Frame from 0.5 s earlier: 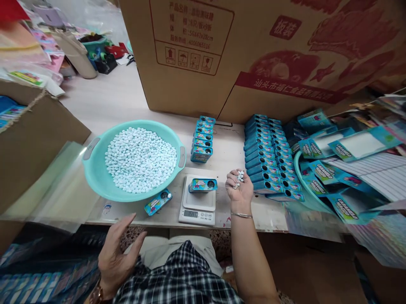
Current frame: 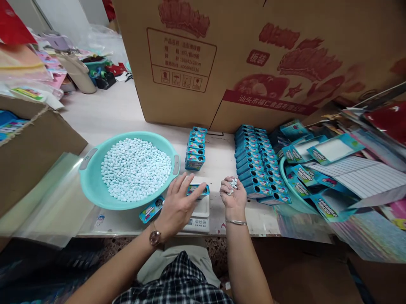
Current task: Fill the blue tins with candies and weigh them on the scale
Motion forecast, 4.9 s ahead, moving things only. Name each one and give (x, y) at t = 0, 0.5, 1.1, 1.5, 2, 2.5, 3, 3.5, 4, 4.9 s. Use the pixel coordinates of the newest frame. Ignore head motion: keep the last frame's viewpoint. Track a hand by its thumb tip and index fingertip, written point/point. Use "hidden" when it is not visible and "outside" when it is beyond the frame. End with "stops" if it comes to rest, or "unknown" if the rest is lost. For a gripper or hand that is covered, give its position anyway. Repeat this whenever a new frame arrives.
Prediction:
blue candy tin: (199, 190) (201, 191) (193, 169) stops
blue candy tin: (152, 210) (152, 210) (153, 211) (153, 211) (152, 209) (190, 198) (198, 194) (198, 194) (200, 194) (197, 195)
handful of pale blue candies: (233, 186) (233, 188) (236, 191) (226, 189) (229, 195) (236, 196) (241, 198) (234, 191) (221, 184) (233, 184)
left hand: (193, 202)/(204, 187) (197, 195)/(207, 180) (186, 183)/(185, 163) (153, 221)/(148, 208) (147, 221)/(166, 201) (182, 206)/(194, 185) (173, 194)/(148, 161) (174, 204)/(169, 182) (207, 201)/(206, 188) (175, 203)/(171, 184)
right hand: (233, 180)/(236, 181) (233, 181)/(235, 182) (235, 185)/(237, 186) (225, 183)/(228, 184) (228, 189)/(231, 189) (235, 190)/(237, 191) (242, 193)/(243, 192) (235, 184)/(237, 184) (226, 172)/(225, 175) (235, 175)/(236, 177)

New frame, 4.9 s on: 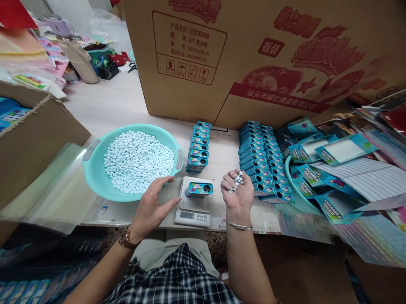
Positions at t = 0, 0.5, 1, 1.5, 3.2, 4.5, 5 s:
blue candy tin: (200, 189) (200, 189) (203, 173) (197, 162) hidden hidden (197, 162)
handful of pale blue candies: (237, 181) (230, 179) (247, 190) (242, 191) hidden (156, 159) hidden
left hand: (177, 197)/(174, 178) (183, 201)/(182, 182) (199, 177)/(203, 170) (199, 166)/(206, 156) outside unknown
right hand: (240, 171)/(241, 174) (232, 170)/(233, 172) (249, 181)/(250, 184) (245, 182)/(246, 184) unknown

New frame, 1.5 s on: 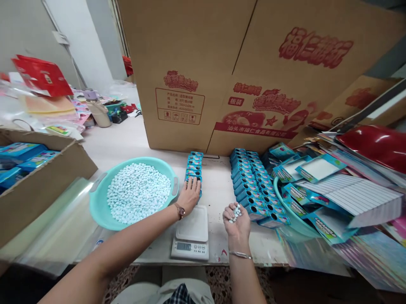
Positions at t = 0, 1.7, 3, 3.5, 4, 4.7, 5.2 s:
blue candy tin: hidden hidden outside (96, 201) (107, 205) (85, 191) (74, 188)
blue candy tin: hidden hidden outside (65, 227) (83, 216) (89, 208) (62, 202)
handful of pale blue candies: (235, 214) hidden (156, 187) hidden hidden hidden hidden
left hand: (194, 192)/(200, 182) (2, 197)/outside outside (45, 229)/(57, 212) (76, 207)/(99, 198) (80, 225)/(75, 198) (46, 197)/(55, 191)

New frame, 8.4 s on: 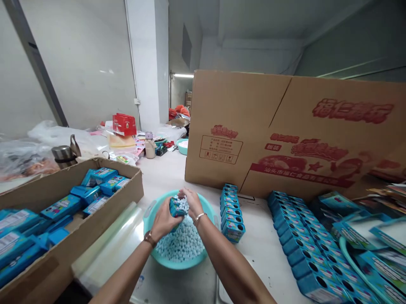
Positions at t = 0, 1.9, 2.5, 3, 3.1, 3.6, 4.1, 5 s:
blue candy tin: (177, 203) (182, 216) (178, 209) (177, 207) (178, 200) (181, 201) (175, 206) (180, 214)
blue candy tin: (177, 210) (183, 222) (178, 217) (177, 215) (177, 207) (181, 208) (177, 215) (179, 228)
left hand: (181, 216)/(176, 200) (183, 226)/(181, 210) (181, 216)/(176, 200) (181, 214)/(174, 199) (181, 214)/(174, 199) (183, 215)/(177, 200) (183, 220)/(175, 201) (185, 237)/(177, 208)

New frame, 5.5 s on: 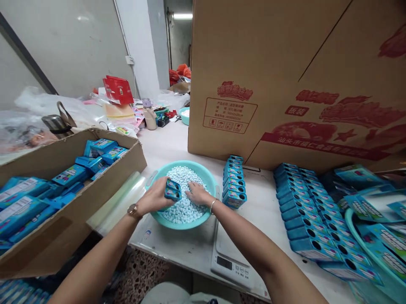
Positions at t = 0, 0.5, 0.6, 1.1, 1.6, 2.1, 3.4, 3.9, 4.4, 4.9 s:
blue candy tin: (173, 185) (178, 186) (177, 179) (178, 177) (179, 178) (178, 179) (181, 189) (237, 217) (238, 227) (238, 227)
blue candy tin: (173, 194) (179, 193) (178, 187) (178, 185) (181, 186) (179, 187) (178, 204) (234, 231) (210, 238) (193, 241)
left hand: (174, 201)/(174, 183) (178, 195)/(179, 182) (179, 192)/(176, 176) (183, 187)/(174, 172) (181, 189)/(177, 172) (184, 192)/(175, 175) (187, 213)/(177, 182) (240, 242)/(240, 221) (214, 247)/(214, 240) (195, 249)/(192, 230)
right hand: (186, 192)/(186, 184) (184, 173)/(183, 178) (183, 169)/(182, 172) (186, 161)/(184, 163) (185, 161)/(180, 169) (187, 162)/(181, 168) (222, 183)/(211, 181) (258, 210)/(241, 206) (257, 216)/(247, 212) (275, 224)/(269, 222)

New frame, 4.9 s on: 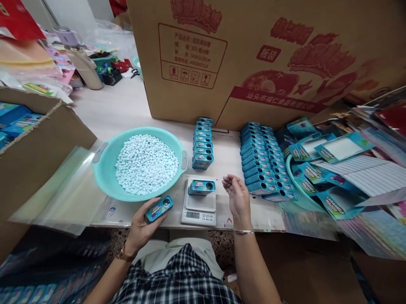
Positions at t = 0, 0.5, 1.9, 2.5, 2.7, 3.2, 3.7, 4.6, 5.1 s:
blue candy tin: (202, 187) (202, 187) (141, 144) (179, 148) (194, 166) (207, 189) (206, 187) stops
handful of pale blue candies: hidden hidden hidden (187, 147) (214, 159) (247, 188) (246, 187) (224, 178) (239, 177)
left hand: (162, 215)/(158, 200) (180, 205)/(175, 183) (133, 139)/(150, 144) (162, 154)/(179, 138) (189, 171)/(195, 157) (199, 195)/(203, 174) (152, 202)/(142, 184) (212, 192)/(212, 180) (201, 190)/(196, 168)
right hand: (234, 178)/(230, 177) (238, 179)/(235, 178) (146, 139)/(144, 137) (192, 135)/(191, 140) (220, 145)/(219, 150) (251, 175)/(248, 179) (249, 174)/(247, 177) (232, 164)/(225, 168) (244, 164)/(239, 169)

